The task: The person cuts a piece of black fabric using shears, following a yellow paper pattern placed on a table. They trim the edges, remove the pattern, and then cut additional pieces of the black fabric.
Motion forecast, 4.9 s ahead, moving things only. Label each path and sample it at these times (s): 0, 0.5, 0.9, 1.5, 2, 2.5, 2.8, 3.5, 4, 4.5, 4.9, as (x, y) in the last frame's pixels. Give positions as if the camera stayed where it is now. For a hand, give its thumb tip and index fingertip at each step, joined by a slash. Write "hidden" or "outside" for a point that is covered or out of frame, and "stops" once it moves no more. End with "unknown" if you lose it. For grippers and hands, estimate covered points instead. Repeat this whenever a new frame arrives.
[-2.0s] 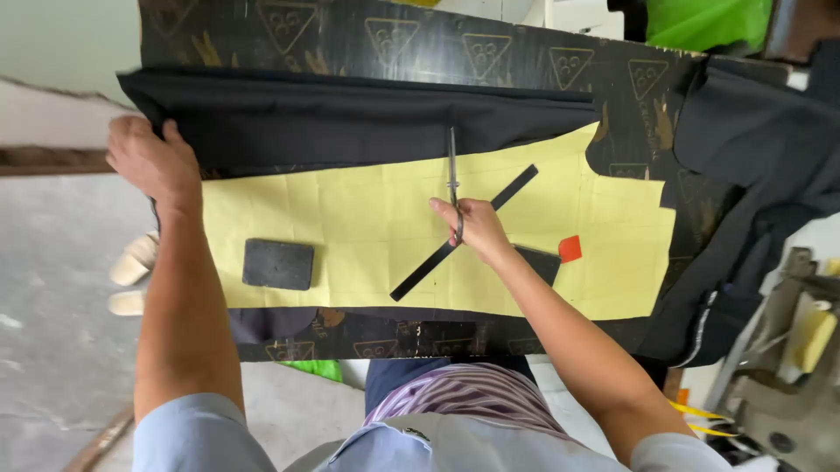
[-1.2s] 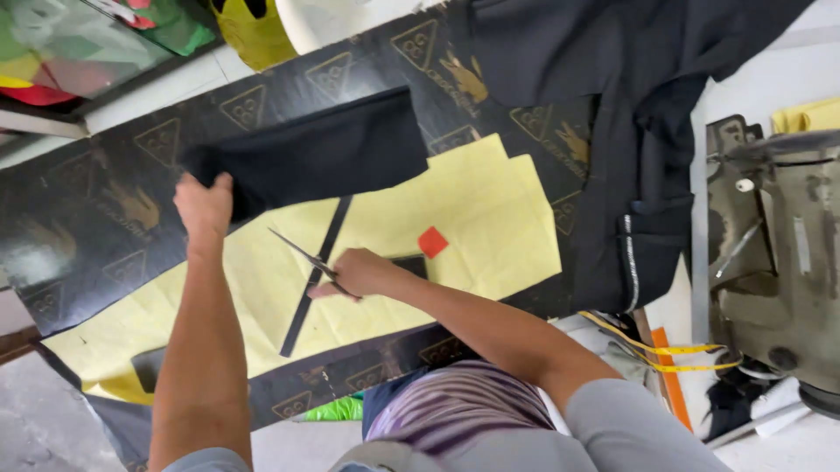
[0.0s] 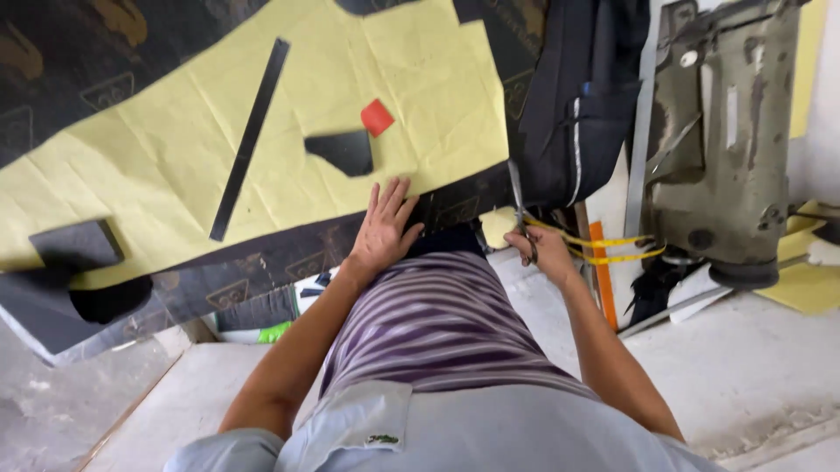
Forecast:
metal tailor's shears: (520, 212) (547, 167) (570, 166) (567, 162) (563, 160) (573, 164) (573, 132) (580, 81) (571, 72) (569, 66) (572, 64)
left hand: (425, 226)/(417, 196) (487, 112)/(476, 85) (491, 122)/(482, 101) (493, 152)/(486, 115) (517, 87)/(491, 66) (494, 89)/(477, 54) (500, 88)/(476, 54) (529, 95)/(493, 61) (519, 101)/(487, 68) (504, 104)/(487, 68) (517, 84)/(490, 63)
right hand: (506, 237)/(512, 241) (544, 195)/(551, 194) (585, 190)/(610, 186) (582, 185)/(607, 178) (580, 182)/(600, 173) (601, 181)/(618, 170) (589, 159)/(602, 155) (589, 113)/(603, 111) (588, 98)/(609, 89) (588, 92)/(616, 72) (590, 93)/(613, 79)

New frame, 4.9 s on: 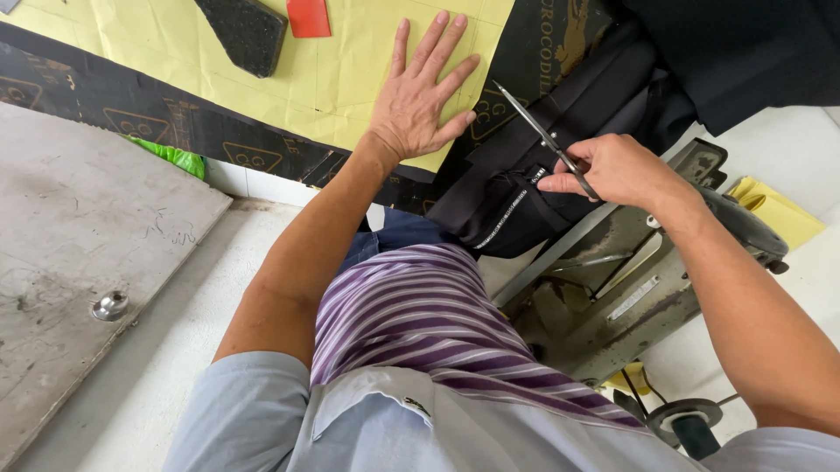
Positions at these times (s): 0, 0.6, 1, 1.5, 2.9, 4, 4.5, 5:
metal tailor's shears: (549, 140) (512, 165) (526, 150) (530, 171) (453, 187) (427, 185) (419, 183) (417, 179)
black fabric panel: (416, 174) (416, 174) (416, 174) (416, 174) (416, 174) (416, 174) (416, 174) (378, 147)
left hand: (480, 113)/(480, 57) (431, 138)/(440, 93) (420, 140)/(436, 105) (427, 132)/(446, 97) (384, 124)/(437, 109) (369, 104)/(398, 85) (353, 103)/(366, 82) (380, 165)/(388, 165)
right hand: (537, 188)/(569, 190) (503, 208)/(530, 212) (511, 193)/(528, 199) (518, 215)/(539, 222) (463, 230)/(484, 215) (434, 229)/(457, 210) (426, 225)/(451, 210) (430, 225)/(442, 206)

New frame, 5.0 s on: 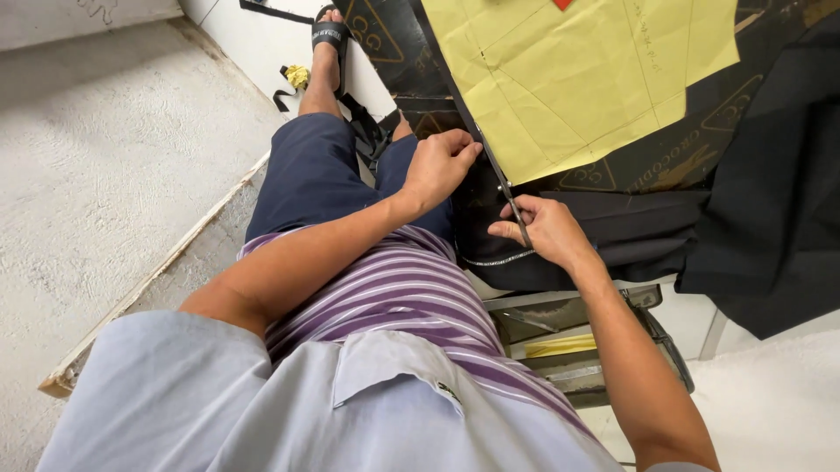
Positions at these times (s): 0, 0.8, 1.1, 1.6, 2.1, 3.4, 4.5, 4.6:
metal tailor's shears: (504, 186) (489, 161) (486, 157) (468, 128) (454, 97) (429, 37) outside outside
black fabric panel: (467, 125) (464, 113) (460, 108) (449, 84) (443, 50) outside outside outside
left hand: (476, 147)/(475, 150) (467, 151)/(469, 148) (465, 152)/(467, 152) (456, 154)/(457, 155) (454, 147)/(452, 161) (412, 41)/(419, 47) (403, 43)/(408, 53) (404, 43)/(406, 51)
right hand: (491, 232)/(504, 221) (472, 205)/(489, 195) (467, 201)/(491, 200) (447, 177)/(468, 177) (434, 150)/(454, 147) (407, 97)/(427, 92) (378, 42)/(405, 41) (367, 18)/(393, 15)

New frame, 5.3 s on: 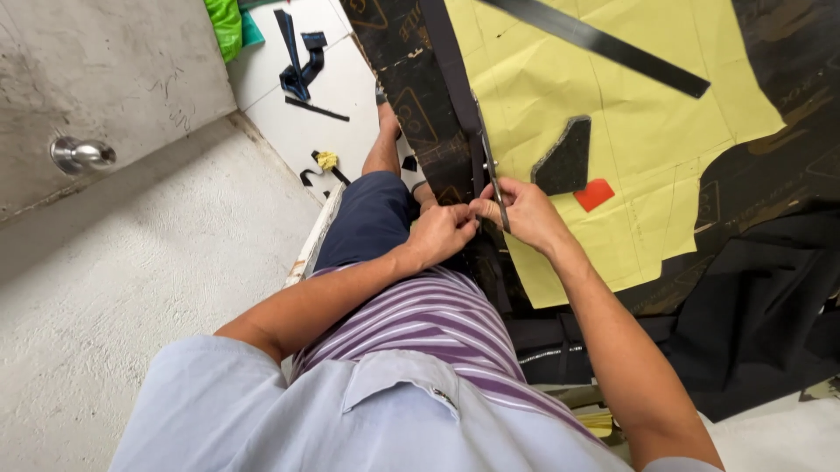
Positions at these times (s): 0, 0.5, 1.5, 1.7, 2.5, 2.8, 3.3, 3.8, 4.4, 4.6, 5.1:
metal tailor's shears: (491, 165) (484, 150) (475, 116) (476, 112) (472, 117) (475, 115) (475, 116) (469, 121) (472, 99) (474, 98) (467, 83)
black fabric panel: (463, 105) (455, 75) (448, 62) (446, 53) outside outside outside outside outside outside outside
yellow paper pattern: (604, 66) (604, 66) (604, 66) (604, 66) (604, 66) (604, 66) outside outside stops
left hand: (475, 223)/(472, 225) (457, 108)/(459, 115) (454, 110)/(455, 115) (456, 111)/(455, 116) outside outside outside unknown
right hand: (467, 204)/(481, 201) (462, 190)/(475, 188) (449, 160)/(469, 160) (451, 155)/(467, 157) (448, 155)/(467, 163) (451, 154)/(470, 162) (448, 154)/(467, 161) (445, 159)/(462, 157) (453, 140)/(464, 135) (457, 140)/(463, 133) (445, 130)/(457, 124)

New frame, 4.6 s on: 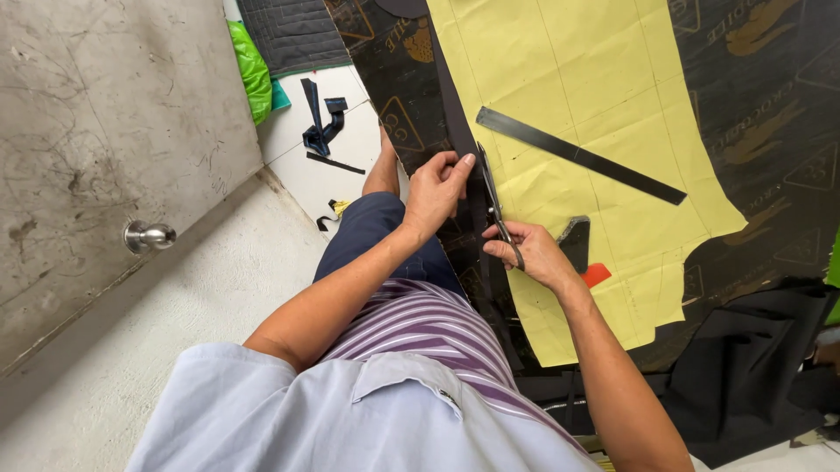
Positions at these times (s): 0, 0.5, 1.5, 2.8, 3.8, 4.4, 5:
metal tailor's shears: (495, 210) (490, 200) (477, 168) (454, 99) (435, 66) (443, 76) (437, 64)
black fabric panel: (461, 138) (458, 136) (452, 122) outside outside outside outside
left hand: (468, 157)/(464, 162) (462, 168)/(462, 174) (453, 169)/(454, 174) (449, 172)/(447, 183) (441, 177)/(434, 189) outside outside
right hand: (482, 246)/(486, 235) (473, 239)/(481, 228) (456, 207)/(471, 208) (431, 144)/(452, 149) (409, 104)/(436, 116) (417, 118)/(444, 127) (412, 106)/(436, 115)

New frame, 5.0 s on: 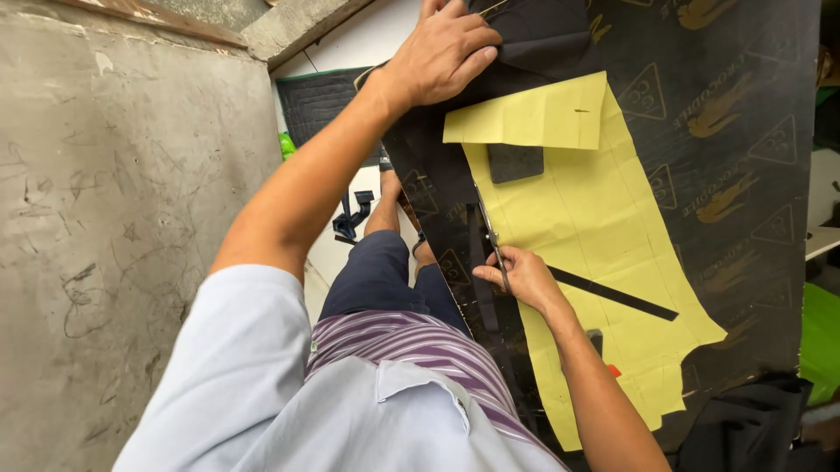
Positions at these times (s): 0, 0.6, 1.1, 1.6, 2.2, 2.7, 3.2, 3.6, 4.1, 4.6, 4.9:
metal tailor's shears: (492, 239) (491, 235) (495, 234) (492, 239) (495, 235) (491, 230) (490, 218) (490, 217) (489, 215) (482, 202) (481, 199)
black fabric panel: (505, 59) (527, 52) (441, 148) stops
yellow paper pattern: (584, 249) (584, 249) (584, 249) (590, 246) (603, 244) (579, 238) stops
left hand: (495, 55)/(491, 47) (484, 124)/(481, 87) (464, 108)/(404, 71) (571, 163)/(576, 114) (528, 105)/(555, 100) (452, 93)/(459, 40) (431, 106)/(468, 72) (436, 127)/(453, 70) (415, 137)/(453, 69) stops
right hand: (474, 270)/(490, 272) (472, 265)/(488, 265) (475, 263)/(490, 265) (474, 267)/(490, 263) (475, 263)/(497, 268) (473, 266)/(489, 266) (475, 254)/(483, 253) (475, 254)/(484, 251) (474, 250)/(491, 256) (467, 235)/(478, 235) (467, 234)/(481, 235)

